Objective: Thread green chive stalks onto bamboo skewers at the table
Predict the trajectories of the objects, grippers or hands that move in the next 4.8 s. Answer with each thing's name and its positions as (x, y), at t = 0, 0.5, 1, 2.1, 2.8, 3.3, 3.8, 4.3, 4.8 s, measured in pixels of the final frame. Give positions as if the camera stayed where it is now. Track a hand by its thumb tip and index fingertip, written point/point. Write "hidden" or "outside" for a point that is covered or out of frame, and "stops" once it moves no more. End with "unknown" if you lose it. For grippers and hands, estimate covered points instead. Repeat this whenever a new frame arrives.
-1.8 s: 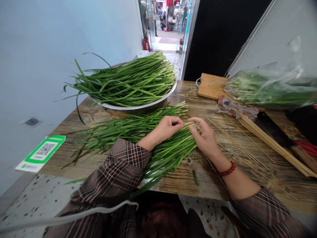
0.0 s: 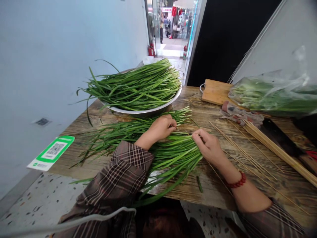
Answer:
bunch of chives on a bamboo skewer: (176, 155) (177, 154) (178, 151) (178, 150) (178, 152) (176, 148) (170, 144) (171, 145) (173, 146)
long green chive stalk: (174, 124) (180, 125) (184, 128) (184, 130) hidden hidden hidden hidden hidden
left hand: (175, 128)/(175, 129) (182, 127)/(181, 129) (187, 128)/(187, 130) (187, 130)/(189, 131) (189, 132)/(190, 133) (190, 126)/(183, 134) (183, 118)/(178, 125) unknown
right hand: (193, 136)/(193, 141) (194, 133)/(190, 136) (195, 132)/(190, 132) (195, 131)/(190, 131) (194, 131)/(192, 130) (204, 125)/(195, 123) (195, 134)/(192, 139) (195, 134)/(197, 143) (197, 133)/(198, 143)

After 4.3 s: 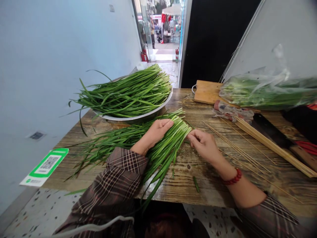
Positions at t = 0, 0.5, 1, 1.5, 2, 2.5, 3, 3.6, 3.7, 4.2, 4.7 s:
bunch of chives on a bamboo skewer: (166, 148) (167, 149) (167, 146) (166, 145) (166, 146) (166, 150) (159, 151) (233, 86) (238, 89) (207, 102) (152, 97)
right hand: (189, 135)/(191, 144) (190, 134)/(192, 144) (189, 134)/(187, 138) (190, 134)/(185, 135) (190, 135)/(183, 134) (187, 129)/(186, 120) (178, 110)/(178, 114) unknown

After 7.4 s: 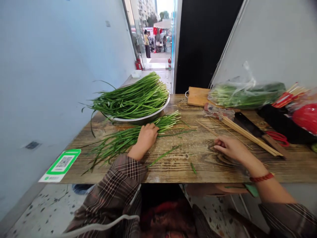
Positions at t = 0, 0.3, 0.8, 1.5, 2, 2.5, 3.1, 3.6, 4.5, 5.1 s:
thin bamboo skewer: (225, 152) (224, 151) (211, 131) (193, 154) (200, 145) (200, 141) (197, 149) stops
short green chive stalk: (164, 155) (164, 155) (164, 155) (165, 155) (176, 132) (174, 131) (168, 128) (168, 128) (169, 127) (173, 129)
left hand: (157, 133)/(158, 131) (157, 133)/(157, 135) (172, 129)/(173, 128) (163, 122)/(162, 126) (176, 131)/(178, 129) (176, 132)/(176, 133) (175, 129)/(176, 127) (174, 129)/(176, 127) (176, 130)/(177, 127) (176, 129)/(175, 129)
right hand: (215, 146)/(216, 144) (213, 143)/(215, 146) (196, 117)/(193, 116) (178, 146)/(180, 148) (184, 133)/(185, 135) (185, 128)/(184, 124) (183, 133)/(177, 129) (182, 133)/(176, 128) (182, 132)/(180, 129) (181, 135)/(176, 130)

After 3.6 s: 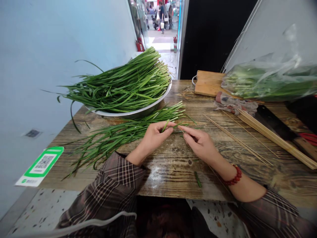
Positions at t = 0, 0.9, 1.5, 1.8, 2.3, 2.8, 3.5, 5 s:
short green chive stalk: (166, 126) (167, 126) (171, 130) (171, 129) (171, 129) (172, 130) (171, 149) (174, 144)
left hand: (174, 130)/(177, 126) (176, 131)/(178, 126) (176, 130)/(175, 129) (175, 130)/(175, 129) (175, 130)/(175, 129) (175, 131)/(175, 132) (181, 136)/(182, 139) (174, 125)/(174, 125)
right hand: (185, 135)/(177, 128) (185, 133)/(182, 128) (183, 137)/(177, 130) (184, 137)/(176, 129) (184, 138)/(176, 129) (184, 138)/(177, 130) (183, 136)/(183, 132) (188, 129)/(185, 129)

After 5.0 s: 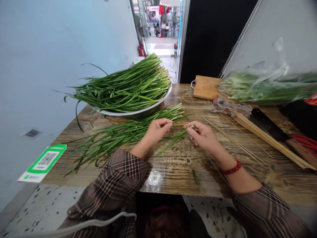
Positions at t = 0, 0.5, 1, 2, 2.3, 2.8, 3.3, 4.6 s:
small chive leaf scrap: hidden (161, 122) (150, 108) (154, 112) (153, 114) hidden hidden hidden
left hand: (174, 125)/(174, 125) (170, 120)/(171, 120) (147, 102)/(148, 105) (165, 114)/(162, 112) (162, 115)/(159, 110) (166, 119)/(167, 109) (176, 126)/(175, 123) (175, 127)/(178, 125)
right hand: (186, 129)/(184, 129) (188, 129)/(184, 128) (186, 130)/(182, 131) (188, 128)/(183, 128) (187, 127)/(183, 127) (182, 131)/(178, 132) (182, 132)/(178, 133) (183, 132)/(178, 128)

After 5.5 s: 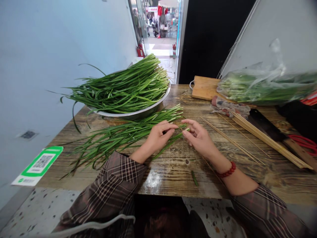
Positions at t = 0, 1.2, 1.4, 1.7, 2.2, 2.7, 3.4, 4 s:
long green chive stalk: hidden hidden hidden hidden hidden (141, 132) (145, 133) (146, 136)
left hand: (174, 131)/(180, 130) (173, 129)/(174, 129) (173, 130)/(174, 131) (172, 126)/(171, 128) (171, 131)/(174, 130) (163, 126)/(164, 127) (167, 128)/(169, 127) (174, 129)/(177, 129)
right hand: (182, 132)/(182, 123) (181, 135)/(181, 133) (181, 135)/(180, 133) (181, 134)/(181, 133) (181, 135)/(179, 133) (182, 135)/(180, 133) (182, 134)/(180, 132) (182, 134)/(178, 130)

